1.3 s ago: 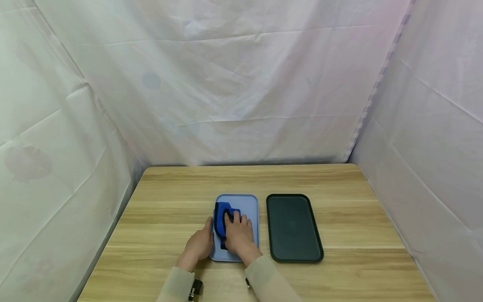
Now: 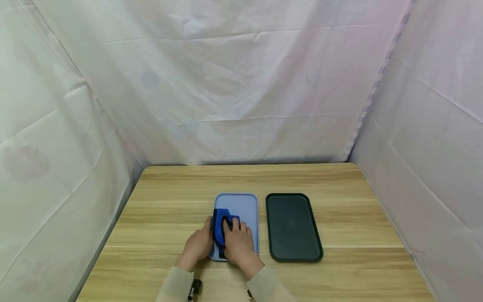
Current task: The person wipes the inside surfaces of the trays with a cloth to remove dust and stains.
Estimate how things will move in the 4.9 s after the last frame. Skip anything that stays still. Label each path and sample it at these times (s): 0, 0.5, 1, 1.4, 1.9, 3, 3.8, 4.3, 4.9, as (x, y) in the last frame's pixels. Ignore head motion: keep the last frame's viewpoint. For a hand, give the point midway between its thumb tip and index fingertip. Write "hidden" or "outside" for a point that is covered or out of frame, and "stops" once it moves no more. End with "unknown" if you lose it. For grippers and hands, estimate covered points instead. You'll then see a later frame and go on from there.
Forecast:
blue cloth with black trim: (222, 227) (222, 228) (225, 224) (232, 220) (253, 213) (288, 207) stops
left hand: (210, 226) (210, 227) (209, 228) (212, 223) (238, 225) (267, 231) (269, 236) stops
right hand: (223, 238) (224, 236) (227, 233) (236, 227) (256, 221) (292, 213) (293, 216) (293, 215) (292, 210)

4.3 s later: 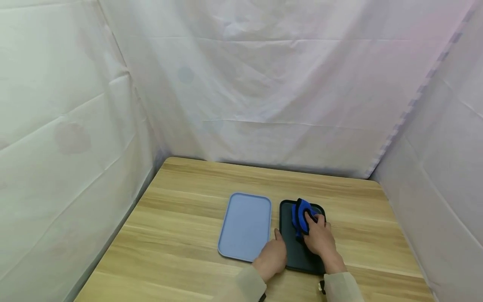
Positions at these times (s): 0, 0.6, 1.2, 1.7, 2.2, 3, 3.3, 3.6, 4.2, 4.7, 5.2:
blue cloth with black trim: (304, 217) (303, 213) (302, 213) (300, 213) (295, 213) (291, 213) (291, 213) (290, 213) (290, 216) (290, 220) (290, 223)
right hand: (306, 225) (306, 219) (304, 220) (301, 219) (297, 219) (292, 219) (292, 219) (292, 220) (291, 223) (291, 228) (291, 231)

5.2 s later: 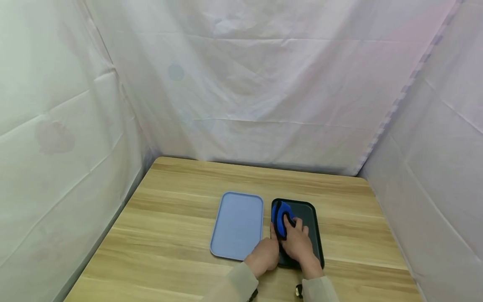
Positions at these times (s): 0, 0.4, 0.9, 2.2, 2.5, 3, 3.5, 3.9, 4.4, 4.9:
blue cloth with black trim: (282, 221) (283, 223) (283, 226) (285, 233) (286, 236) (290, 237) (296, 238) (300, 238) (300, 236) (300, 231)
right hand: (284, 228) (285, 232) (284, 234) (284, 243) (287, 244) (292, 246) (297, 247) (300, 248) (300, 244) (300, 239)

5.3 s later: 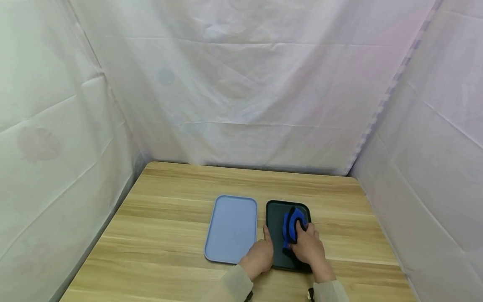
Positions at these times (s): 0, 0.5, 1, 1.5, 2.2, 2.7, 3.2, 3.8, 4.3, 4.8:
blue cloth with black trim: (294, 227) (294, 222) (293, 216) (292, 215) (286, 214) (281, 214) (278, 215) (277, 222) (277, 227) (278, 231)
right hand: (294, 235) (294, 229) (294, 223) (292, 221) (286, 220) (280, 220) (277, 221) (277, 229) (278, 235) (278, 240)

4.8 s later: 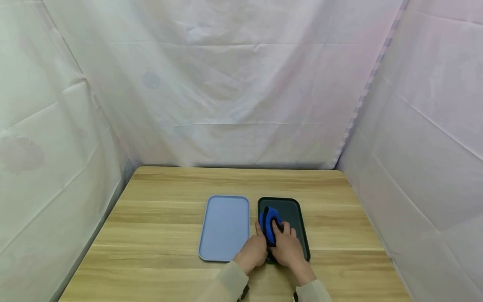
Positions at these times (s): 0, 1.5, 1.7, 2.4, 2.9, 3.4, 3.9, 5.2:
blue cloth with black trim: (270, 226) (286, 226) (286, 224) (286, 214) (286, 210) (286, 209) (293, 206) (314, 205)
right hand: (271, 235) (291, 234) (291, 232) (291, 222) (290, 218) (290, 217) (298, 210) (316, 213)

